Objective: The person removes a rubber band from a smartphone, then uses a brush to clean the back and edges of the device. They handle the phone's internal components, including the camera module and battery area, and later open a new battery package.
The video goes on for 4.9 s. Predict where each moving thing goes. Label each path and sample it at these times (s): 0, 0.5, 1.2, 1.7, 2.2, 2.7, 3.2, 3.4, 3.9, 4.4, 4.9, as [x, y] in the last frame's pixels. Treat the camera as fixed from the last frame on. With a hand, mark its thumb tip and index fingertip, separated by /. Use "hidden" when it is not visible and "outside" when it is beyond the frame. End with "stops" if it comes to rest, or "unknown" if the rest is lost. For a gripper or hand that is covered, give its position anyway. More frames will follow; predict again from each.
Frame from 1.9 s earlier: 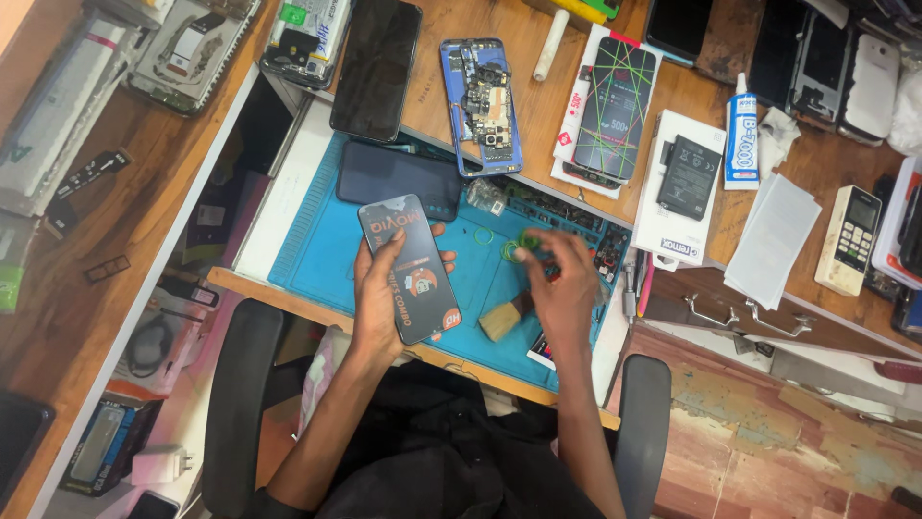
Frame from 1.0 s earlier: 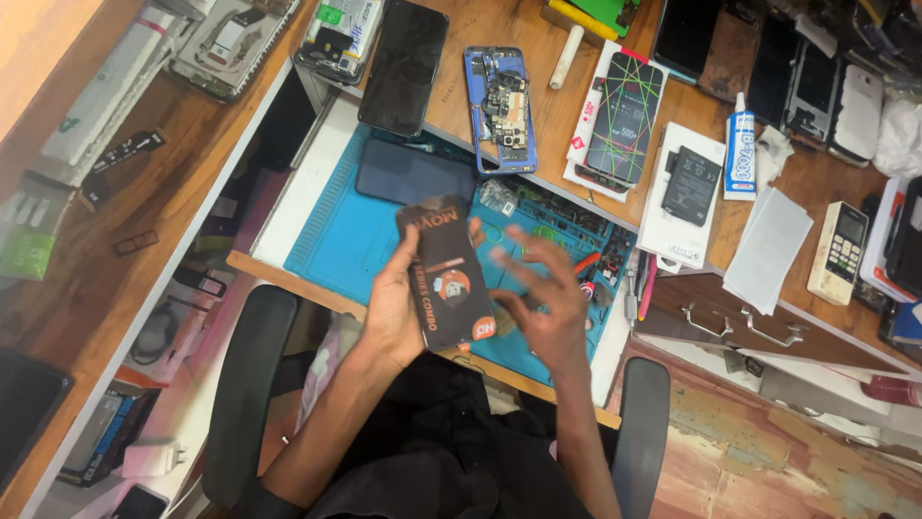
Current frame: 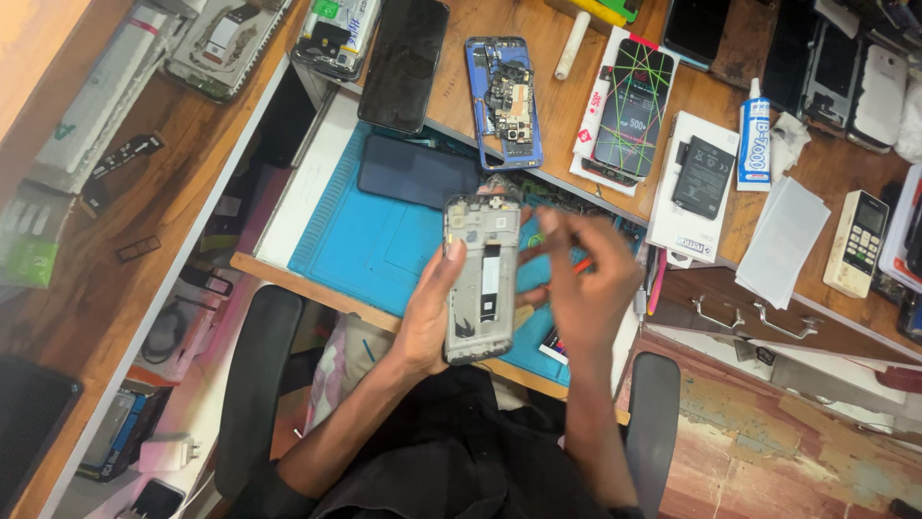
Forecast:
phone display assembly with gray frame: [480, 278] [450, 289] [439, 277] [423, 274] [454, 296] [465, 303] [464, 308] [465, 311] [468, 316] [477, 324] [480, 328]
phone motherboard with cameras: [514, 107] [517, 107] [523, 117] [555, 117] [504, 231] [479, 244] [476, 253] [473, 259] [479, 264] [493, 277] [497, 279]
left hand: [445, 238]/[497, 205] [440, 253]/[464, 227] [433, 243]/[456, 223] [406, 235]/[436, 211] [469, 274]/[455, 195] [490, 302]/[467, 202] [489, 296]/[474, 211] [465, 275]/[480, 224] [479, 283]/[478, 223] [484, 298]/[475, 218] [487, 299]/[485, 225]
right hand: [541, 225]/[548, 212] [512, 146]/[517, 74] [542, 104]/[538, 85] [585, 134]/[587, 114] [547, 236]/[552, 214] [521, 250]/[526, 222] [516, 247]/[522, 228] [515, 250]/[522, 234] [518, 255]/[516, 225] [506, 262]/[500, 240] [498, 260]/[492, 253]

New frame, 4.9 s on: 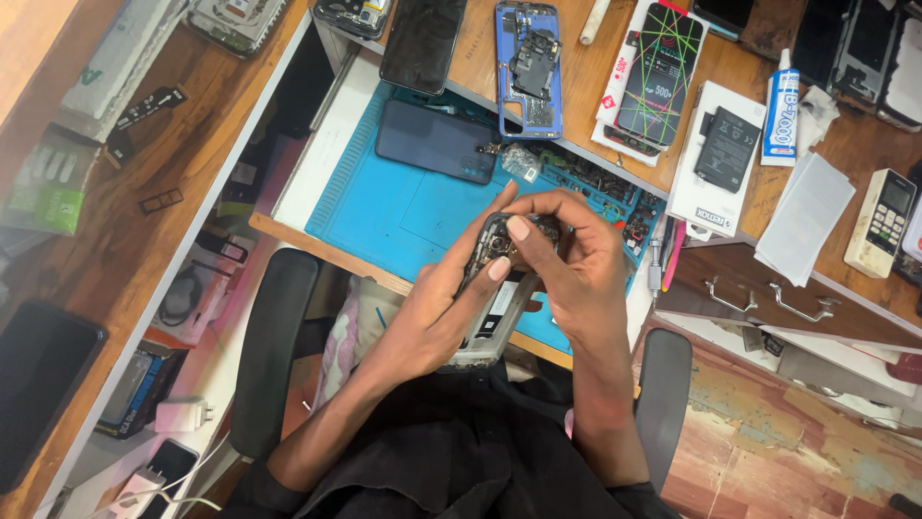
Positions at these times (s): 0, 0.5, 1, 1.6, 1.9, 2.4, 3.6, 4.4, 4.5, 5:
phone display assembly with gray frame: [496, 293] [492, 289] [496, 290] [490, 274] [490, 273] [497, 275] [493, 289] [495, 291] [496, 290] [491, 281]
phone motherboard with cameras: [516, 242] [512, 236] [515, 244] [505, 222] [504, 223] [509, 225] [510, 242] [506, 242] [508, 240] [502, 232]
left hand: [505, 262]/[504, 189] [479, 250]/[490, 206] [482, 257]/[492, 205] [467, 237]/[483, 198] [469, 237]/[483, 201] [469, 240]/[483, 197] [480, 257]/[488, 217] [497, 268]/[486, 211] [496, 267]/[487, 211] [494, 261]/[475, 204]
right hand: [517, 224]/[510, 218] [517, 220]/[511, 206] [516, 230]/[514, 216] [551, 260]/[561, 214] [551, 276]/[544, 255] [563, 264]/[550, 256] [529, 243]/[534, 219] [513, 231]/[529, 214] [517, 230]/[536, 208] [536, 243]/[540, 217]

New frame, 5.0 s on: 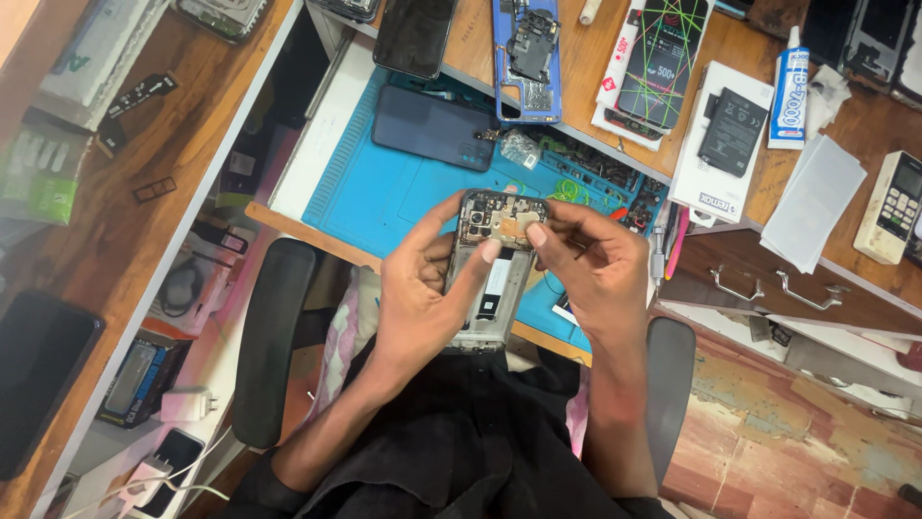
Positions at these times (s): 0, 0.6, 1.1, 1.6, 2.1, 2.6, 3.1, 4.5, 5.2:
phone display assembly with gray frame: [490, 271] [487, 263] [472, 257] [445, 259] [445, 257] [446, 253] [440, 254] [445, 249] [422, 260]
phone motherboard with cameras: [501, 221] [495, 213] [472, 199] [436, 200] [439, 200] [435, 197] [429, 196] [435, 205] [418, 200]
left hand: [493, 250]/[474, 192] [484, 236]/[472, 172] [466, 225]/[445, 163] [447, 221]/[441, 158] [412, 219]/[439, 156] [398, 215]/[432, 157] [396, 212]/[430, 155] [423, 224]/[439, 170] [440, 220]/[430, 153]
right hand: [536, 232]/[541, 205] [510, 242]/[523, 186] [508, 259]/[541, 197] [514, 244]/[546, 202] [462, 263]/[486, 207] [461, 262]/[482, 207] [461, 260]/[478, 214] [464, 284]/[457, 243] [472, 255]/[474, 221]

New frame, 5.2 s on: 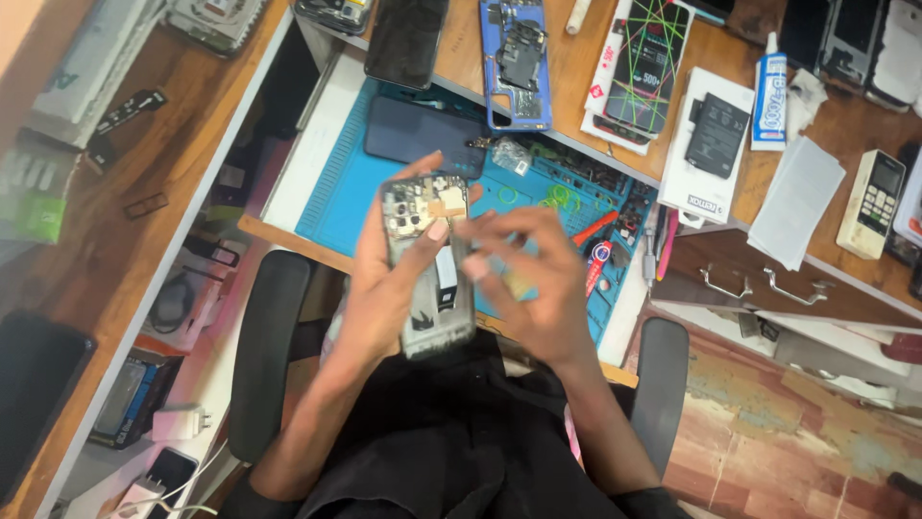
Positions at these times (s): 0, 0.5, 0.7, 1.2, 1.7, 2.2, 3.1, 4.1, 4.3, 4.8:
phone display assembly with gray frame: [428, 264] [469, 277] [470, 277] [474, 278] [475, 280] [466, 275] [455, 283] [460, 281] stops
phone motherboard with cameras: [425, 205] [470, 214] [471, 215] [475, 219] [477, 222] [466, 215] [456, 223] stops
left hand: [447, 224]/[437, 159] [485, 236]/[462, 170] [472, 241]/[458, 185] [483, 241]/[462, 188] [488, 248]/[466, 192] [474, 238]/[454, 187] [467, 243]/[453, 192] [483, 281]/[447, 187] [483, 280]/[449, 188] [480, 272]/[450, 193]
right hand: [477, 259]/[480, 226] [481, 306]/[552, 171] [478, 295]/[559, 172] [482, 278]/[538, 170] [490, 271]/[509, 188] [482, 262]/[503, 193] [474, 270]/[495, 214] [479, 255]/[479, 232] [478, 260]/[476, 228] [478, 276]/[480, 233]

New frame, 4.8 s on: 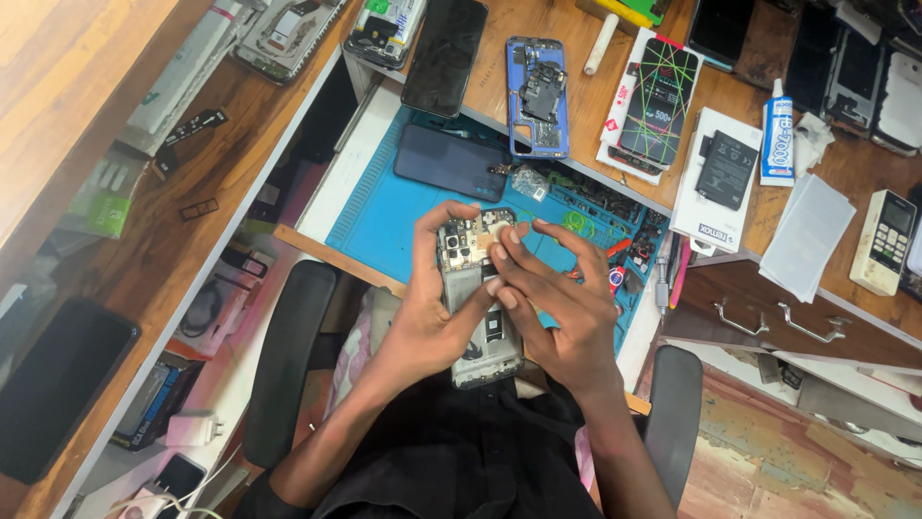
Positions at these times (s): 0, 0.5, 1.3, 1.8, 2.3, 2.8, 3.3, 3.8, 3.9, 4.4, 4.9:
phone display assembly with gray frame: [480, 298] [473, 303] [470, 308] [469, 308] [471, 310] [465, 297] [431, 269] [425, 258] [406, 253] [422, 252] [423, 257]
phone motherboard with cameras: [477, 239] [470, 243] [469, 246] [469, 245] [471, 247] [464, 241] [412, 212] [400, 203] [380, 202] [397, 193] [390, 202]
small black charging board: [498, 169] [498, 169] [498, 169] [498, 169] [498, 169] [498, 169] [498, 169] [498, 169] [498, 169] [490, 159] [543, 325]
left hand: [497, 285]/[470, 211] [490, 281]/[465, 217] [484, 279]/[469, 219] [482, 279]/[468, 210] [485, 280]/[472, 204] [481, 286]/[449, 184] [440, 251]/[407, 170] [419, 230]/[405, 160] [406, 226]/[392, 159] [433, 231]/[435, 170] [438, 248]/[408, 168]
right hand: [495, 289]/[497, 249] [491, 310]/[490, 255] [486, 334]/[488, 262] [482, 335]/[486, 264] [500, 285]/[489, 257] [505, 269]/[510, 240] [557, 145]/[577, 123] [539, 106]/[555, 48] [559, 120]/[577, 93] [496, 163]/[497, 150] [552, 315]/[561, 294]

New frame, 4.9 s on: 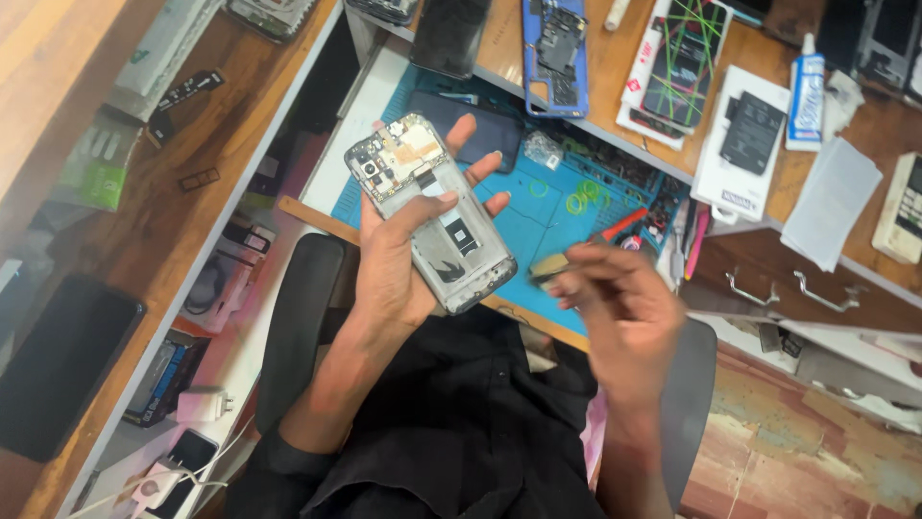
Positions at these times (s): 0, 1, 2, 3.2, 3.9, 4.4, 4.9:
phone display assembly with gray frame: [431, 213] [467, 332] [468, 347] [461, 340] [457, 352] [450, 360] [467, 366]
phone motherboard with cameras: [395, 154] [445, 272] [451, 288] [435, 280] [419, 296] [404, 335] [415, 320]
small black charging board: [556, 285] [510, 432] [520, 425] [515, 431] [521, 436] [528, 465] [543, 469]
left hand: [447, 202]/[412, 118] [487, 329]/[453, 234] [496, 347]/[446, 237] [485, 323]/[436, 253] [473, 344]/[423, 248] [506, 416]/[461, 294] [542, 430]/[510, 312]
right hand: [566, 275]/[574, 254] [514, 403]/[532, 386] [541, 397]/[555, 397] [517, 408]/[527, 421] [540, 416]/[560, 405] [558, 422]/[547, 372] [633, 377]/[592, 326]

